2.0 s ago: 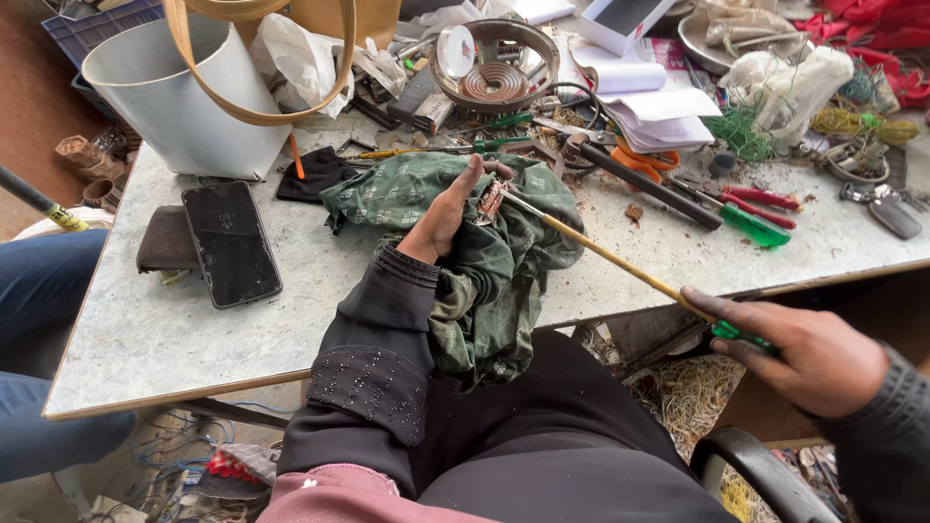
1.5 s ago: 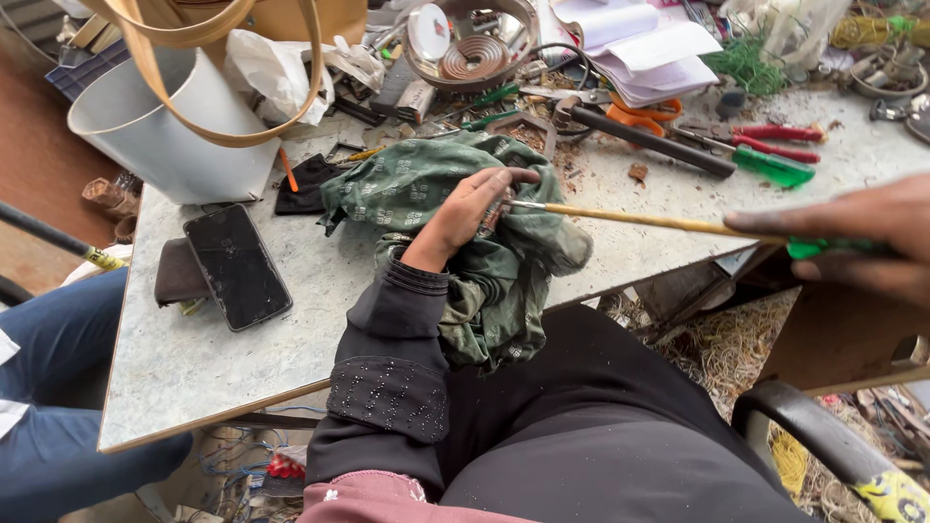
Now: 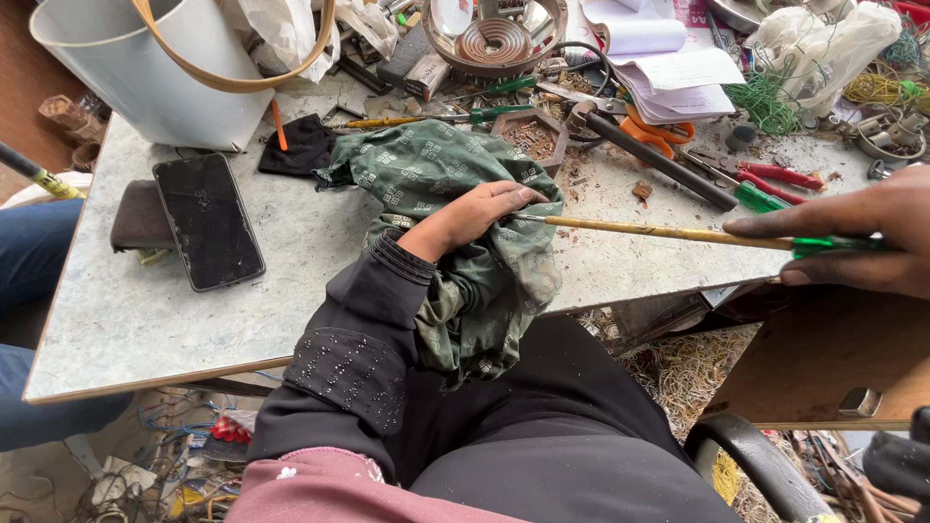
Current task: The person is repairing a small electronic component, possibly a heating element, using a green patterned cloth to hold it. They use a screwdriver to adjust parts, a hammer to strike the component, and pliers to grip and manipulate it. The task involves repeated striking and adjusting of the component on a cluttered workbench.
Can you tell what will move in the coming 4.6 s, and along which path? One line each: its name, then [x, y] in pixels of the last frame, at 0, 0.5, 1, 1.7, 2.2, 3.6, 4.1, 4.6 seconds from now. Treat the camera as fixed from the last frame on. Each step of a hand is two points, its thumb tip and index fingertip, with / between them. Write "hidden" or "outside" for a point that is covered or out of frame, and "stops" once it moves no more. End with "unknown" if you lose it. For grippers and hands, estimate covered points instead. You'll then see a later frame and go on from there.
long screwdriver with yellow shaft and green handle: [709, 237] [669, 263] [620, 256] [637, 213] [622, 212] [674, 213] [665, 213] [571, 272]
small copper-wound component: hidden [497, 204] hidden hidden hidden [449, 181] [466, 195] [469, 195]
green patterned cloth: [465, 254] [464, 241] [465, 225] [483, 214] [483, 212] [446, 228] [454, 241] [451, 255]
left hand: [527, 193]/[543, 203] [507, 186]/[536, 187] [480, 156]/[500, 145] [524, 167]/[521, 142] [534, 177]/[531, 147] [458, 196]/[469, 171] [477, 232]/[477, 156] [488, 229]/[482, 157]
right hand: [786, 285]/[736, 236] [747, 321]/[714, 267] [671, 313]/[664, 272] [639, 276]/[647, 238] [633, 259]/[643, 219] [665, 290]/[691, 248] [671, 289]/[686, 242] [613, 343]/[605, 297]

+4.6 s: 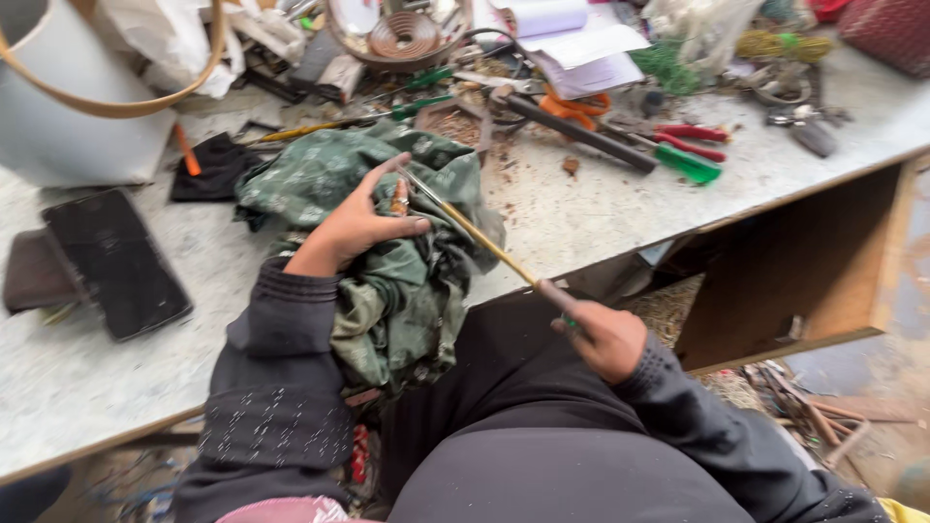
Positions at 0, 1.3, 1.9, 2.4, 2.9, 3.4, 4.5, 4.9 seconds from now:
long screwdriver with yellow shaft and green handle: [511, 263] [667, 165] [599, 246] [595, 250] [585, 171] [587, 159] stops
small copper-wound component: [400, 198] [435, 179] [440, 192] [441, 190] [446, 192] [448, 193] [469, 195] [463, 184]
green patterned cloth: [389, 261] [393, 246] [403, 246] [402, 246] [401, 246] [389, 244] [386, 255] [377, 250]
left hand: [423, 230]/[408, 157] [431, 184]/[438, 167] [439, 202]/[433, 181] [437, 205]/[431, 185] [434, 206]/[432, 185] [435, 197]/[426, 186] [452, 190]/[445, 166] [460, 180]/[461, 146]
right hand: [563, 327]/[549, 282] [667, 271]/[682, 219] [634, 323]/[641, 274] [628, 307]/[624, 263] [607, 202]/[610, 173] [465, 211]/[455, 161] [470, 216]/[470, 169] [471, 208]/[474, 181]

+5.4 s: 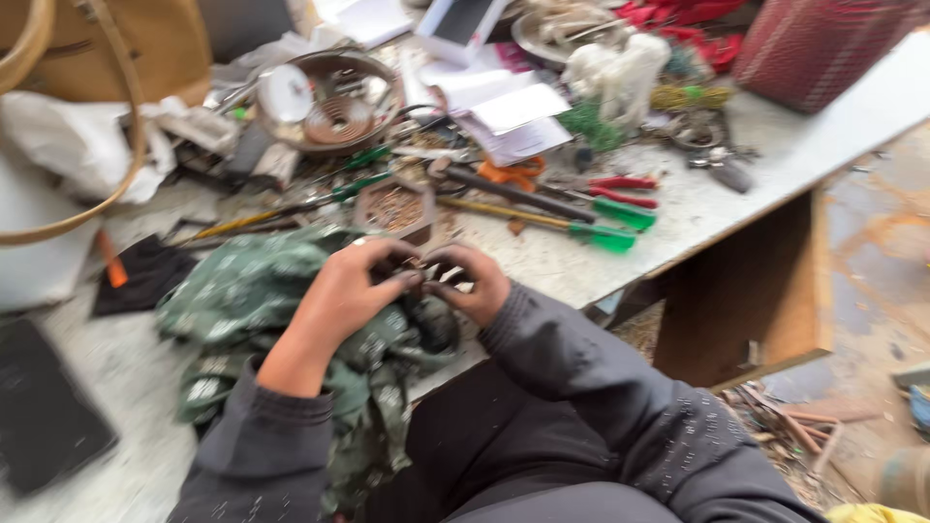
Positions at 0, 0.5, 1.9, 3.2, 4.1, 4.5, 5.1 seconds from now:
left hand: [413, 278]/[414, 251] [416, 275]/[416, 248] [411, 268]/[406, 257] [394, 260]/[397, 250] [398, 281]/[399, 265] stops

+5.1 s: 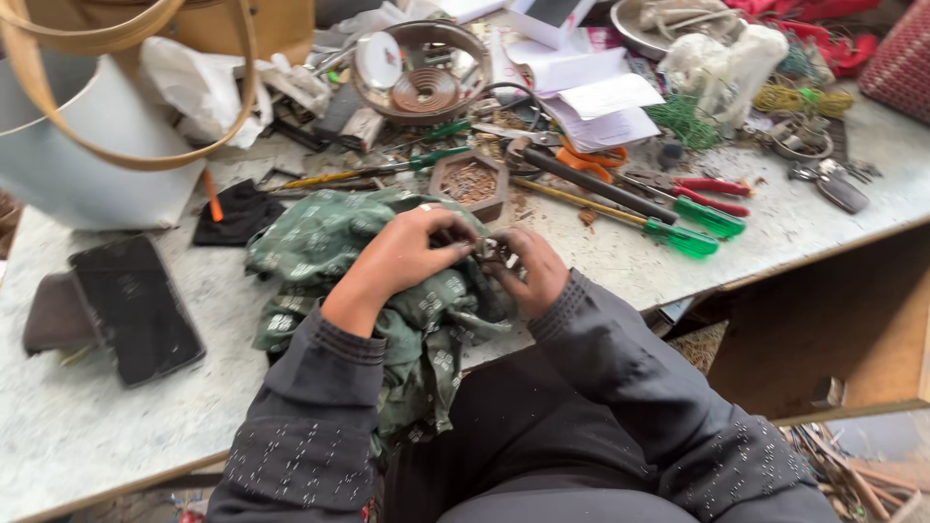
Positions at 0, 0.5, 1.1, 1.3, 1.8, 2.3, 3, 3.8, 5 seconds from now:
small copper-wound component: [491, 250] [485, 255] [486, 258] [486, 255] [481, 239] [482, 239] [484, 243] [471, 225] [458, 186]
left hand: [467, 252]/[472, 237] [477, 269]/[477, 241] [478, 277]/[478, 242] [479, 272]/[478, 241] [475, 248]/[475, 226] [473, 251]/[474, 227] [472, 258]/[471, 230] [463, 240]/[462, 210] [447, 198]/[441, 173]
right hand: [492, 268]/[491, 235] [483, 276]/[485, 241] [489, 274]/[493, 234] [485, 273]/[493, 234] [492, 268]/[495, 228] [497, 265]/[495, 230] [498, 259]/[492, 226] [492, 258]/[506, 210] [567, 179]/[568, 155]

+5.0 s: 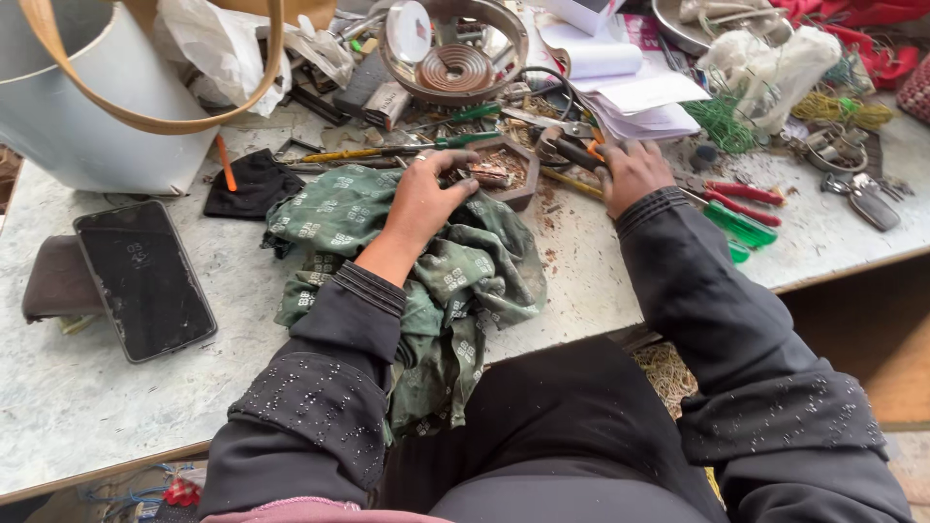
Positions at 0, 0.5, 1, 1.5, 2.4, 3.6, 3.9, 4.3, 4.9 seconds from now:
claw hammer with dark handle: [610, 174] [619, 173] [573, 185] [580, 200] [584, 227] [582, 227] [581, 228] [577, 217] [632, 144]
left hand: [476, 185]/[472, 158] [479, 187]/[472, 172] [475, 177]/[470, 163] [474, 178]/[471, 169] [464, 178]/[461, 166] [455, 178]/[468, 167] [480, 190]/[473, 163] stops
right hand: [599, 174]/[601, 149] [597, 165]/[602, 140] [563, 195]/[554, 162] [571, 199]/[579, 150] [569, 227]/[545, 186] [559, 231]/[552, 188] [557, 230]/[551, 188] [562, 226]/[555, 183] [625, 170]/[628, 115]

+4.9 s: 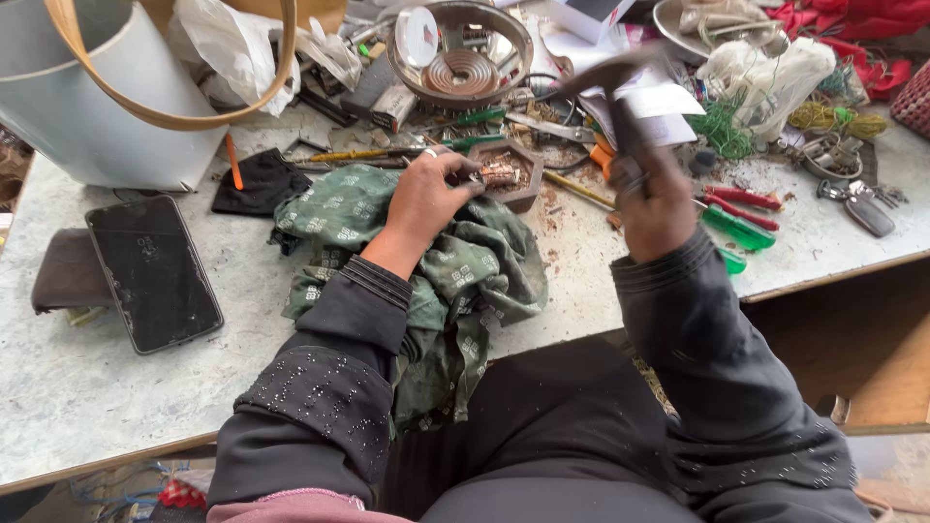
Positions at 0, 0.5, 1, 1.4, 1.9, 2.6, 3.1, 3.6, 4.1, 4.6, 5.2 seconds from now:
claw hammer with dark handle: [634, 145] [601, 150] [563, 155] [578, 162] stops
left hand: [480, 189]/[474, 168] [488, 193]/[469, 167] [480, 177]/[475, 157] [481, 179]/[482, 157] [487, 180]/[484, 157] [488, 181]/[485, 160] [486, 184]/[484, 160] [486, 187]/[487, 159] [487, 186]/[496, 161] stops
right hand: [626, 171]/[629, 118] [584, 157]/[568, 113] [532, 157]/[525, 138] [510, 181]/[502, 162] [508, 182]/[506, 170] [507, 182]/[507, 169] [522, 162]/[525, 156] [504, 185]/[499, 165] [505, 178]/[504, 160] [504, 188]/[500, 169] [506, 189]/[500, 175]

